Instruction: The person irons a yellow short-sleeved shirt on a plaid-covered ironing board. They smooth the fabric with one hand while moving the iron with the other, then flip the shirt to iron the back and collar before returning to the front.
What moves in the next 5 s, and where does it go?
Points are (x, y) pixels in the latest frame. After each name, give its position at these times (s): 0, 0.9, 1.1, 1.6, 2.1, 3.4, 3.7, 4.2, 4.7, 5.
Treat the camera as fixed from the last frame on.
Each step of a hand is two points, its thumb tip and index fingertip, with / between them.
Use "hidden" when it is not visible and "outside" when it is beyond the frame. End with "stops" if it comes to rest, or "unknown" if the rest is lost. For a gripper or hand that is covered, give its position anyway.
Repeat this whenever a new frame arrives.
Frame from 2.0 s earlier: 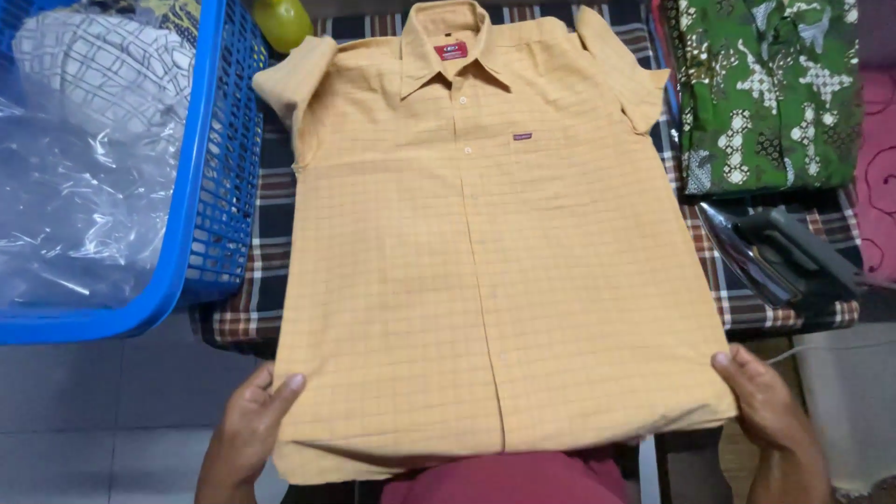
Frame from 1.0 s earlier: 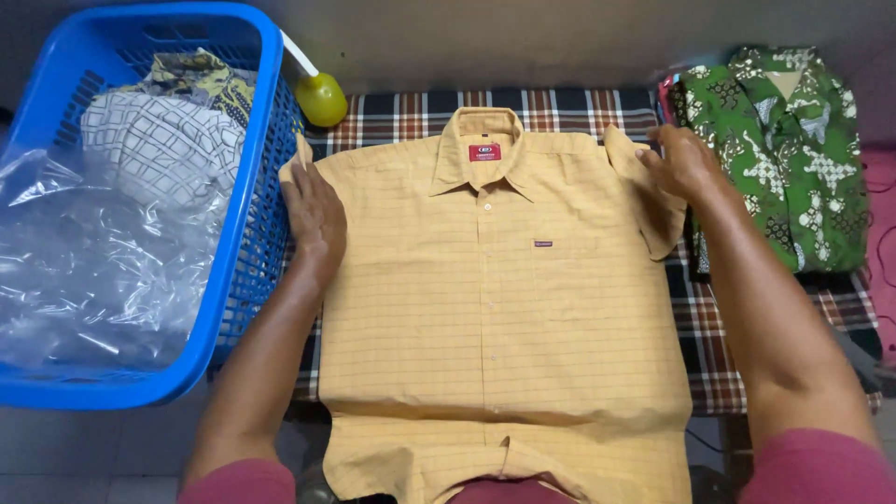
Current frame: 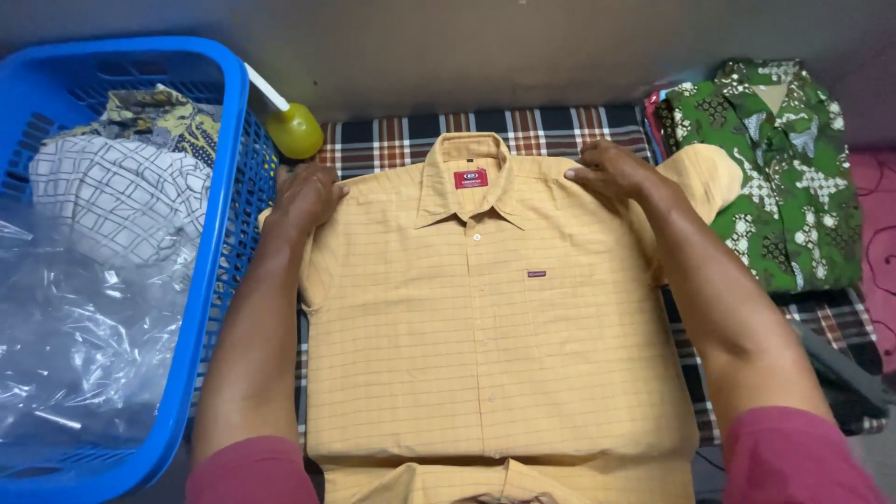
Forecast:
dark clothes iron: (833, 371) (833, 371) (833, 371) (833, 371) (794, 386) (569, 276) (568, 257) (530, 227) (572, 221) (593, 214)
left hand: (347, 185)/(337, 181) (379, 199)/(377, 177) (400, 228)/(378, 203) (303, 235)/(303, 218) (537, 306)/(531, 262) (499, 230)/(510, 207) (481, 180)/(479, 179) (509, 240)/(513, 233) (524, 261)/(511, 229) (522, 261)/(509, 227)
right hand: (571, 178)/(575, 172) (573, 172)/(580, 151) (545, 207)/(555, 180) (664, 256)/(674, 229) (778, 348)/(809, 351) (569, 217)/(587, 216) (573, 193)/(592, 192) (525, 172)/(544, 170) (580, 175)/(598, 164) (592, 170)/(610, 162)

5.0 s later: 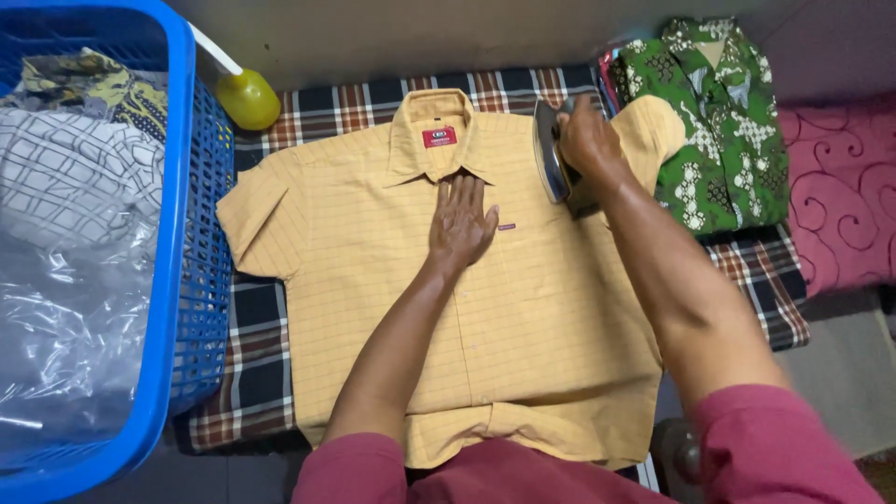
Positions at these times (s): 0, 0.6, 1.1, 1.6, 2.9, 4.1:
dark clothes iron: (564, 157) (583, 254) (560, 205) (448, 256) (371, 190) (363, 203)
left hand: (496, 214)/(481, 182) (514, 221)/(479, 183) (418, 218)/(410, 194) (274, 186)/(263, 179) (304, 235)/(293, 228) (268, 264)/(253, 249)
right hand: (557, 121)/(573, 113) (579, 224)/(595, 216) (556, 168)/(573, 159) (425, 230)/(431, 204) (330, 164)/(343, 149) (320, 173)/(336, 157)

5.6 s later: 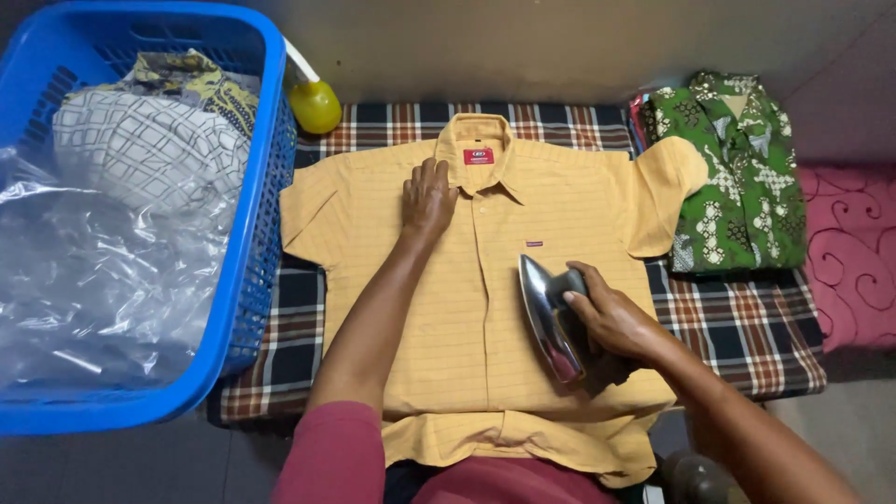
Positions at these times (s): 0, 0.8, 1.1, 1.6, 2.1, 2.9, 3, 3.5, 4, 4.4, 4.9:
dark clothes iron: (567, 322) (594, 328) (594, 328) (594, 328) (594, 328) (586, 302) (583, 268) (515, 184) (511, 172) (513, 200) (515, 191)
left hand: (454, 193)/(447, 168) (473, 183)/(468, 171) (468, 184)/(470, 174) (479, 187)/(474, 171) (470, 194)/(468, 170) (484, 177)/(477, 171) (482, 176)/(475, 166) (477, 169)/(465, 149) (474, 171)/(470, 152) (474, 171)/(469, 163) (469, 174)/(466, 165)
right hand: (570, 298)/(566, 270) (510, 198)/(517, 183) (484, 178)/(490, 172) (486, 190)/(489, 183) (533, 218)/(527, 204) (600, 303)/(608, 272) (597, 263)/(609, 239) (509, 154)/(524, 139) (511, 141)/(520, 128) (512, 173)/(521, 150) (511, 162)/(519, 139)

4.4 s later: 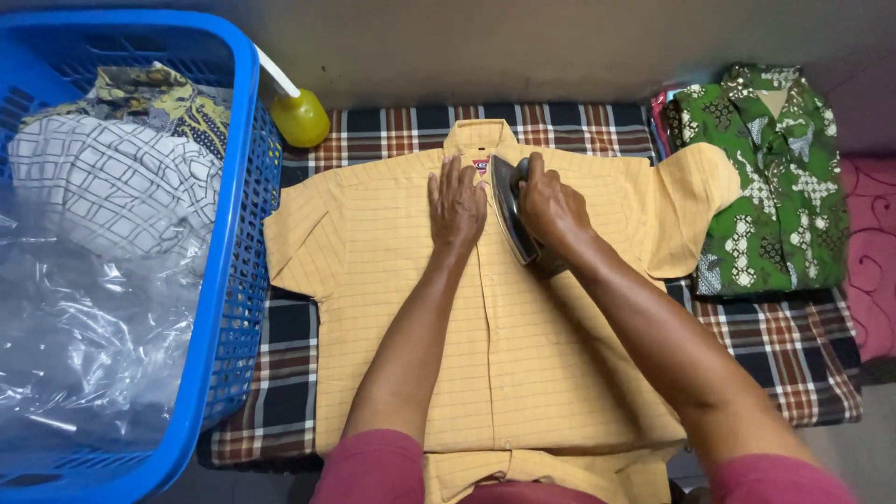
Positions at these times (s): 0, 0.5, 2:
dark clothes iron: (524, 213) (526, 203) (554, 249)
left hand: (481, 183)/(475, 173) (475, 186)/(472, 176) (501, 205)/(482, 194)
right hand: (522, 187)/(533, 160) (522, 175)/(531, 149) (555, 220)/(567, 184)

